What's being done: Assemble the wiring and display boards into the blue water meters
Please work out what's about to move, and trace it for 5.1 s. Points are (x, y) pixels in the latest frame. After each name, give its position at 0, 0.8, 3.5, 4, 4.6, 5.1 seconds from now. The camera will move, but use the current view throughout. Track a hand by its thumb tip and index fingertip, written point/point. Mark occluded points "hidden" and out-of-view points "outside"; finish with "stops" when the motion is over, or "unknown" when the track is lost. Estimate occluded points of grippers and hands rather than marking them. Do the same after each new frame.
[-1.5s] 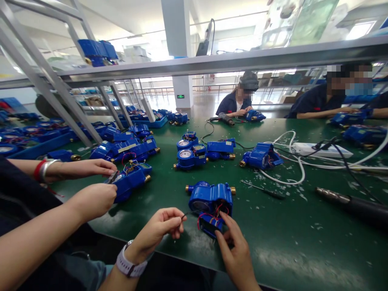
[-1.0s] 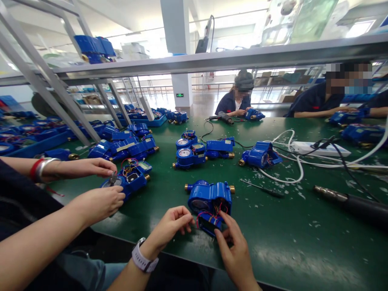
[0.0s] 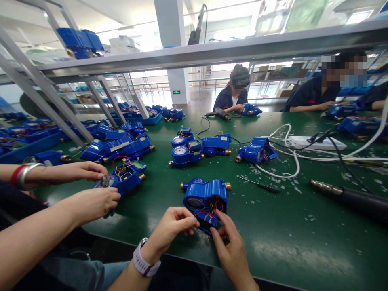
open blue water meter with white dial and wiring: (123, 179) (123, 179) hidden hidden (154, 199) (156, 200)
small blue meter cover with wires: (206, 221) (206, 221) hidden hidden hidden (201, 196)
left hand: (200, 218)/(196, 225) (197, 209)/(194, 216) unknown

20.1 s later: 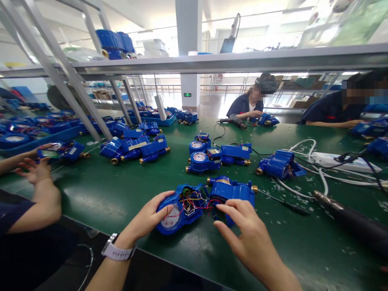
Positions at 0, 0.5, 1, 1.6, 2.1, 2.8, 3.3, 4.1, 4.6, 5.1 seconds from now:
open blue water meter with white dial and wiring: (182, 209) (180, 211) (178, 209) (177, 211) (179, 217) (178, 219) (179, 214) (180, 209) (182, 208) (183, 207)
left hand: (172, 204)/(175, 192) (172, 210)/(174, 196) (172, 207)/(174, 194) (173, 207)/(174, 195) (174, 217)/(175, 200) (175, 221)/(175, 202) (172, 205)/(175, 195) (171, 197)/(175, 190) (171, 197)/(175, 189) (174, 198)/(176, 187)
right hand: (217, 219)/(217, 207) (185, 199)/(188, 196) (184, 195)/(187, 195) (186, 197)/(187, 195) (185, 201)/(189, 207) (187, 206)/(189, 212) (195, 203)/(191, 202) (203, 209)/(196, 199) (211, 208)/(202, 203) (199, 213)/(193, 202)

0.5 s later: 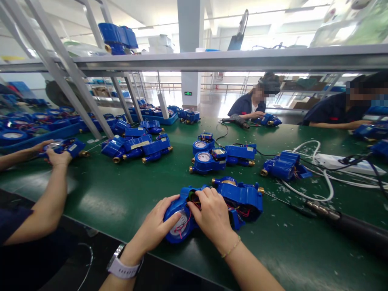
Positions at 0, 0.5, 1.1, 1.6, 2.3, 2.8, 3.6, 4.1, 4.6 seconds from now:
open blue water meter with white dial and wiring: (187, 213) (185, 211) (184, 214) (186, 220) (185, 222) (186, 216) (187, 211) (189, 210) (190, 210)
left hand: (179, 212)/(180, 197) (179, 209)/(180, 196) (180, 210)/(181, 197) (182, 220)/(182, 202) (183, 224)/(181, 204) (179, 207)/(181, 196) (178, 199)/(181, 191) (178, 199)/(181, 190) (181, 200)/(182, 189)
right hand: (191, 201)/(195, 198) (190, 197)/(193, 197) (192, 199)/(194, 196) (192, 204)/(195, 209) (194, 208)/(196, 215) (203, 206)/(198, 204) (211, 212)/(203, 201) (220, 211)/(211, 206) (208, 216)/(201, 205)

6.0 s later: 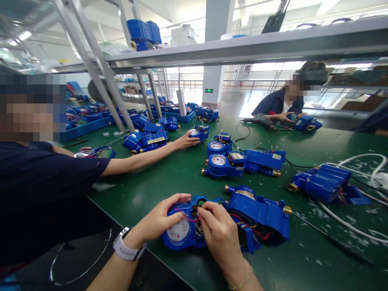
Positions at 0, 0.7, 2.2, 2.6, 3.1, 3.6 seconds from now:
open blue water meter with white dial and wiring: (190, 226) (189, 225) (193, 224) (194, 225) (190, 221) (188, 218)
black-handled screwdriver: (332, 240) (332, 240) (332, 240) (332, 240) (354, 246) (244, 224)
left hand: (184, 214)/(190, 197) (184, 210)/(188, 193) (200, 207)/(205, 195) (208, 204)/(215, 198) (200, 196)/(206, 191) (197, 192)/(204, 189)
right hand: (202, 213)/(196, 211) (209, 213)/(202, 211) (229, 206)/(222, 195) (286, 235)/(280, 218) (355, 254)/(350, 251) (260, 231)/(242, 220)

